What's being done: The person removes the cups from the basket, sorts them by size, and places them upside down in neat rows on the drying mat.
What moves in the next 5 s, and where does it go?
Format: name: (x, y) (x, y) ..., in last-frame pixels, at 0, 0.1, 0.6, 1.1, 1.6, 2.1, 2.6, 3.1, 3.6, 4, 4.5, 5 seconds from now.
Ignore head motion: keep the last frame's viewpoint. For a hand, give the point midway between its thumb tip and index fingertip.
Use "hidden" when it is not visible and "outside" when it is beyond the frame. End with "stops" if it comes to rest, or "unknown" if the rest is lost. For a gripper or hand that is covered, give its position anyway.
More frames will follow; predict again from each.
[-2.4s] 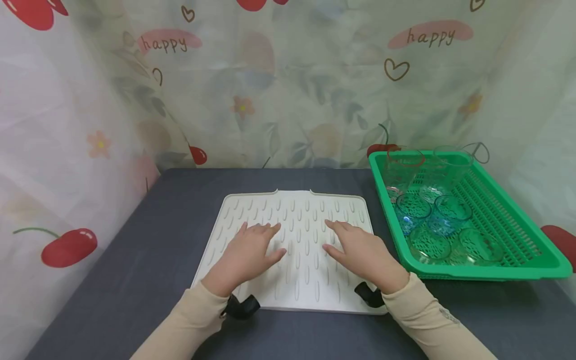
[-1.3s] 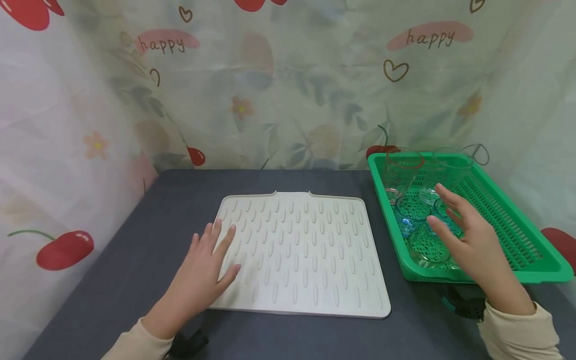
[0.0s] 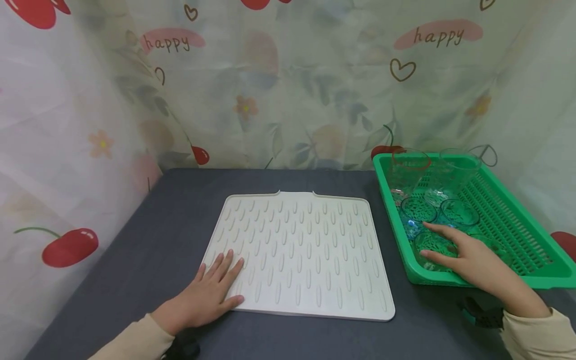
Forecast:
small green glass cup: (434, 250) (434, 250) (432, 250) (432, 250) (435, 235) (403, 219) (342, 242) (325, 257) (320, 250) (317, 243) (316, 242) (312, 240)
right hand: (416, 234) (415, 235) (414, 240) (414, 242) (425, 225) (397, 212) (338, 238) (321, 253) (320, 243) (318, 245) (314, 248) (318, 245)

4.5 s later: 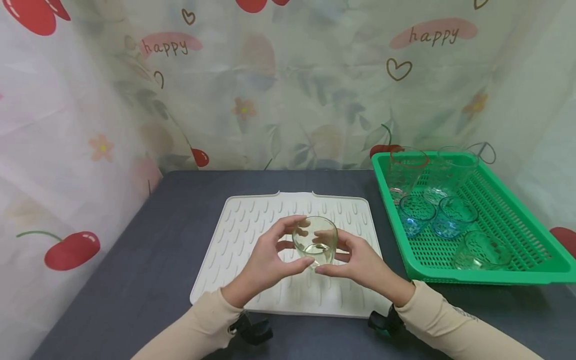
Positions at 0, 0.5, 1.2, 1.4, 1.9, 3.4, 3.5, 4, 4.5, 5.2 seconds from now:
small green glass cup: (315, 241) (311, 239) (320, 235) (321, 226) (295, 200) (257, 204) stops
left hand: (309, 235) (299, 232) (291, 234) (269, 231) (246, 256) unknown
right hand: (314, 248) (318, 244) (330, 226) (327, 215) (296, 190) (253, 193) stops

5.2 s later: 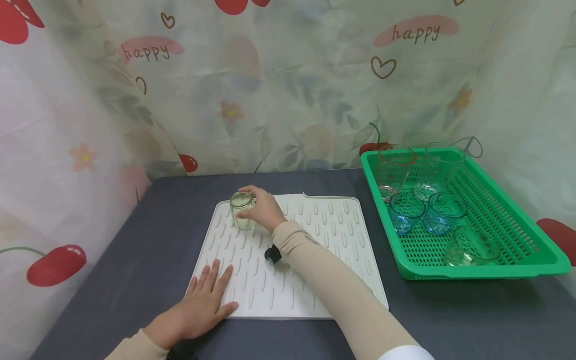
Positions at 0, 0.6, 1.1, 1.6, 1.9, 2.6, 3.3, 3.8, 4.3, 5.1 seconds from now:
right hand: (240, 201) (239, 200) (242, 188) (261, 181) (304, 177) (440, 177) (471, 211) (462, 225) (458, 237) (462, 226)

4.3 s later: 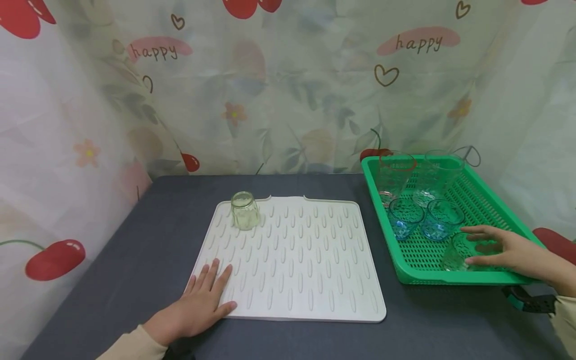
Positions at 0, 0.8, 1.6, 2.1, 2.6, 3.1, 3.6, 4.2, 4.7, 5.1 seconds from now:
small green glass cup: (469, 253) (469, 242) (444, 225) (383, 234) (336, 253) (315, 265) (310, 265) stops
left hand: (236, 282) (237, 281) (239, 261) (267, 257) (296, 256) (306, 260) stops
right hand: (455, 242) (459, 232) (449, 215) (380, 227) (332, 248) (315, 260) (309, 262) (310, 255) (311, 261) (313, 263)

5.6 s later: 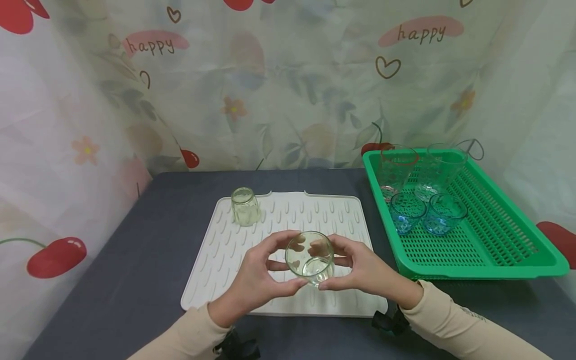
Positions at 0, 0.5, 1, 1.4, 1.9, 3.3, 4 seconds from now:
small green glass cup: (310, 257) (309, 256) (311, 254) (320, 249) (323, 250) (291, 200) (280, 202)
left hand: (303, 253) (302, 251) (299, 252) (297, 250) (302, 256) (246, 273) (245, 277)
right hand: (314, 261) (313, 261) (317, 259) (326, 245) (334, 237) (287, 190) (275, 194)

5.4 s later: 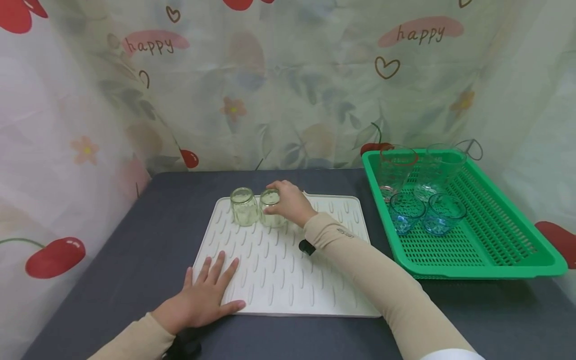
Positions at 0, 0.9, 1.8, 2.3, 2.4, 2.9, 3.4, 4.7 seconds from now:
right hand: (266, 198) (266, 201) (267, 201) (267, 201) (267, 201) (267, 199) (275, 178) (394, 164)

